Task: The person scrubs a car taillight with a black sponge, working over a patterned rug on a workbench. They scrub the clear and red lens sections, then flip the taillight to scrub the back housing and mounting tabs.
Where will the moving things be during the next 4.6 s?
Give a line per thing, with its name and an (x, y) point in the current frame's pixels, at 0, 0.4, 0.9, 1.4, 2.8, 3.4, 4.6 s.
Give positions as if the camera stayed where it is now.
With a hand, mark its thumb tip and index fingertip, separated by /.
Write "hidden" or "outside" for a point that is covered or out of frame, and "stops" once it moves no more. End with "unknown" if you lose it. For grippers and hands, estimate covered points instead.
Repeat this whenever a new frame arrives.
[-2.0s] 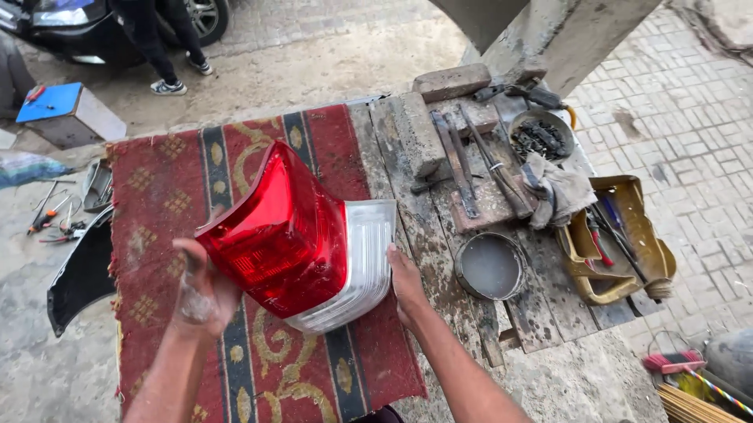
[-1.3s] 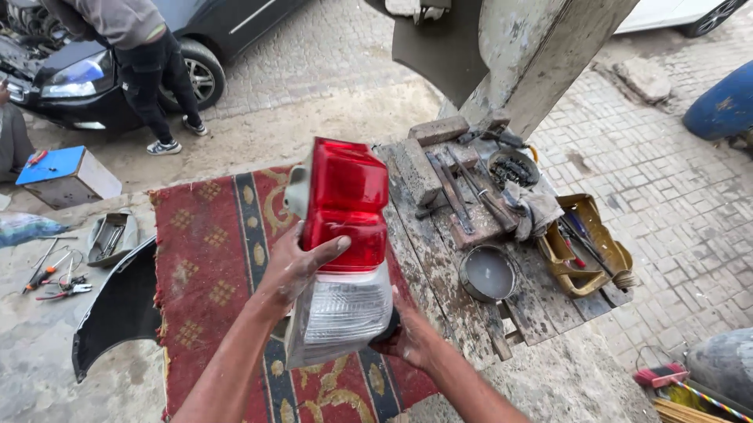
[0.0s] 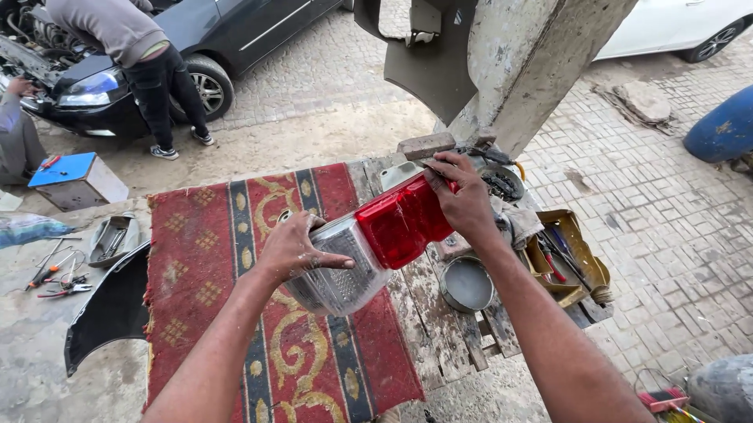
red and clear car taillight: (367, 241) (351, 259) (338, 297) (334, 297) (335, 299) (333, 300) (326, 297)
black scrubbing sponge: (433, 173) (434, 207) (411, 252) (378, 266) (396, 271) (393, 272) (328, 270)
left hand: (351, 267)/(325, 231) (354, 275)/(312, 238) (348, 305)/(308, 274) (279, 245)/(254, 254) (281, 249)/(262, 258) (280, 250)/(263, 258) (253, 252)/(258, 253)
right hand: (427, 172)/(425, 162) (429, 210)/(429, 205) (405, 253)/(405, 252) (370, 277)/(375, 256) (407, 270)/(398, 261) (402, 270)/(397, 262) (340, 276)/(337, 260)

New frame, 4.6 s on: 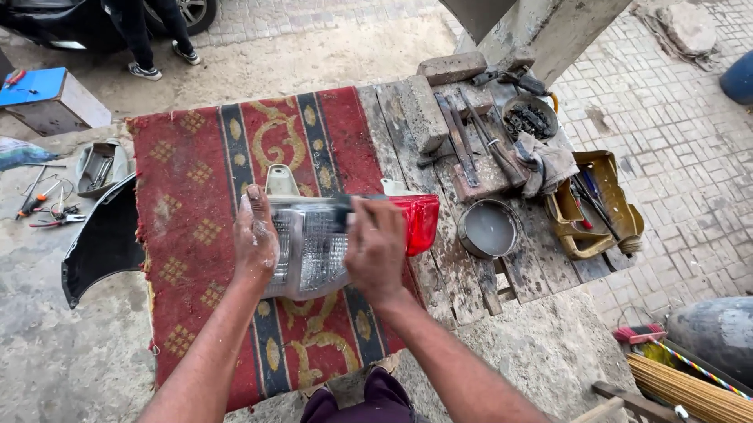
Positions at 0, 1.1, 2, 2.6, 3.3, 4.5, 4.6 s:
black scrubbing sponge: (342, 211) (299, 225) (291, 203) (300, 241) (284, 224) (334, 205) (264, 206)
left hand: (254, 188)/(259, 189) (265, 195)/(273, 205) (271, 173)/(279, 173) (262, 175)/(273, 184) (267, 177)/(273, 193) (265, 190)/(285, 206) (258, 187)/(282, 203)
right hand: (355, 219)/(352, 200) (286, 265)/(283, 228) (257, 252)/(278, 196) (269, 304)/(277, 248) (267, 270)/(256, 230) (333, 207)/(332, 189) (263, 222)/(265, 196)

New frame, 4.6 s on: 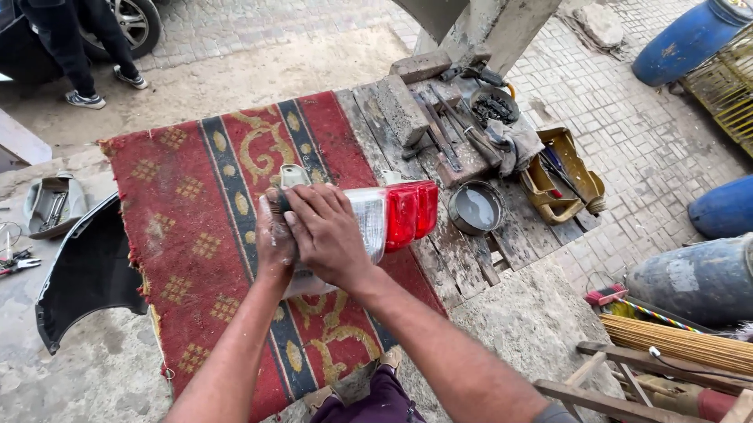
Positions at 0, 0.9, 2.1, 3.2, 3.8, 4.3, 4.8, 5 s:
red and clear car taillight: (362, 226) (359, 231) (359, 229) (360, 220) (353, 224) (344, 224) (349, 225) (352, 224)
black scrubbing sponge: (284, 202) (377, 203) (404, 192) (400, 187) (402, 188) (405, 216) (386, 188) (383, 192)
left hand: (275, 185)/(296, 200) (284, 189)/(293, 199) (288, 185)/(280, 182) (289, 176)/(290, 177) (269, 185)/(270, 184) (265, 187)/(267, 191) (267, 190)/(270, 195) (271, 184)/(278, 194)
right hand: (285, 218)/(283, 193) (386, 219)/(378, 193) (370, 241)/(378, 194) (371, 237)/(377, 195) (392, 205)/(402, 175) (393, 243)/(402, 209) (398, 200)/(390, 178) (392, 202)/(385, 183)

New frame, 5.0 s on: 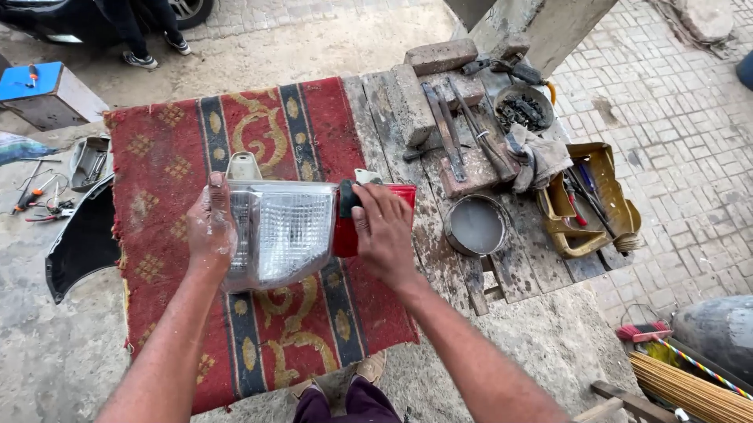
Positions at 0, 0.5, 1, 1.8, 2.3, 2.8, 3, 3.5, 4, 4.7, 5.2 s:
red and clear car taillight: (313, 229) (316, 231) (314, 231) (315, 235) (316, 237) (316, 235) (313, 235) (310, 225) (304, 235) (283, 244) (271, 253)
black scrubbing sponge: (348, 199) (398, 195) (410, 188) (403, 190) (372, 197) (395, 191) (368, 195) (302, 184) (307, 198) (231, 234) (257, 205)
left hand: (218, 180)/(238, 188) (225, 178)/(244, 183) (221, 181)/(238, 184) (221, 183)/(234, 175) (221, 190)/(227, 183) (214, 189)/(227, 178) (220, 187)/(233, 181) (217, 180)/(237, 169) (211, 201)/(231, 195) (169, 179)/(243, 191) (158, 191)/(248, 201)
right hand: (354, 213)/(355, 188) (405, 201)/(402, 189) (416, 194)/(411, 179) (414, 186)/(409, 182) (346, 226)/(361, 193) (392, 186)/(393, 183) (350, 208)/(359, 186) (272, 222)/(283, 181) (283, 235)/(303, 190) (200, 302)/(201, 241) (241, 224)/(254, 190)

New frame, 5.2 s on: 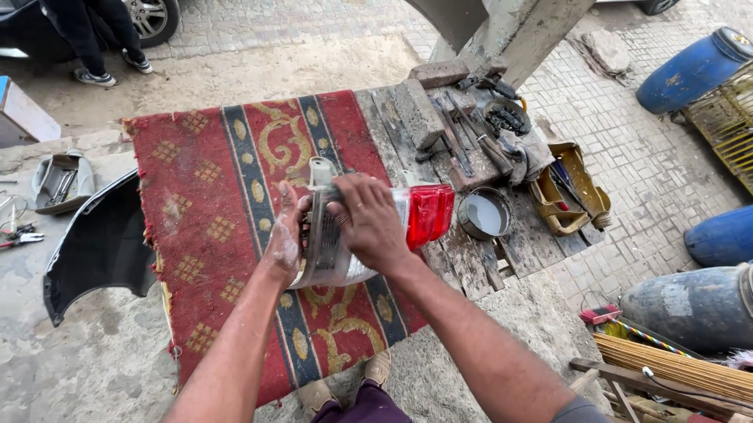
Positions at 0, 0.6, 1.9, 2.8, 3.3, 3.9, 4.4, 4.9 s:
red and clear car taillight: (371, 226) (381, 228) (368, 212) (371, 210) (358, 217) (373, 210) (364, 217) (376, 210)
black scrubbing sponge: (337, 192) (328, 201) (328, 209) (323, 182) (373, 181) (321, 183) (371, 175) (326, 170)
left hand: (283, 171)/(340, 184) (310, 177)/(350, 189) (305, 167)/(325, 185) (313, 184)/(332, 184) (306, 183)/(324, 189) (319, 186)/(327, 178) (306, 167)/(320, 174) (308, 202)/(320, 200)
right hand: (326, 208)/(332, 179) (324, 222)/(325, 188) (313, 250)/(312, 208) (313, 215)/(316, 174) (357, 211)/(364, 177) (298, 222)/(303, 178) (353, 215)/(365, 173) (292, 214)/(308, 164)

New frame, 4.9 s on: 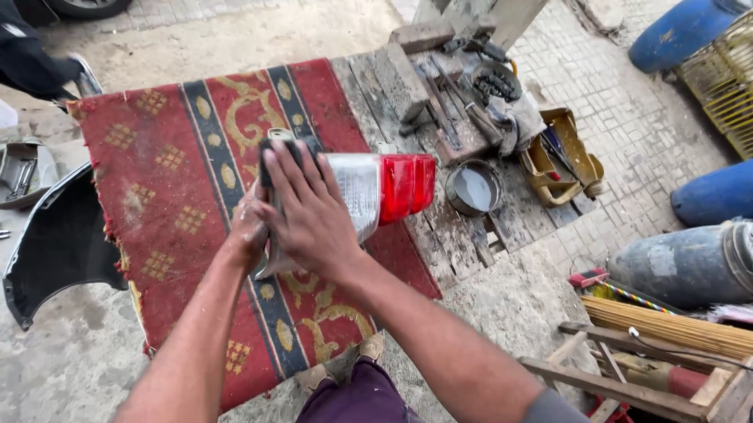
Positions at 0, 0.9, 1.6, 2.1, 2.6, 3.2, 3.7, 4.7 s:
red and clear car taillight: (351, 195) (338, 215) (354, 214) (348, 224) (345, 219) (387, 190) (389, 188) (368, 189)
black scrubbing sponge: (286, 156) (378, 169) (280, 183) (401, 176) (434, 169) (463, 163) (465, 162) (451, 163)
left hand: (273, 192)/(288, 188) (275, 177)/(293, 186) (280, 194)/(294, 195) (279, 192)/(294, 194) (267, 193)/(284, 210) (337, 118)/(328, 156) (328, 132)/(310, 160) (294, 155)/(302, 193)
right hand: (251, 208)/(265, 151) (352, 195)/(365, 162) (264, 224)/(265, 179) (388, 200)/(394, 172) (426, 176)/(426, 164) (449, 154)/(446, 157) (453, 156)/(458, 145) (442, 173)/(441, 158)

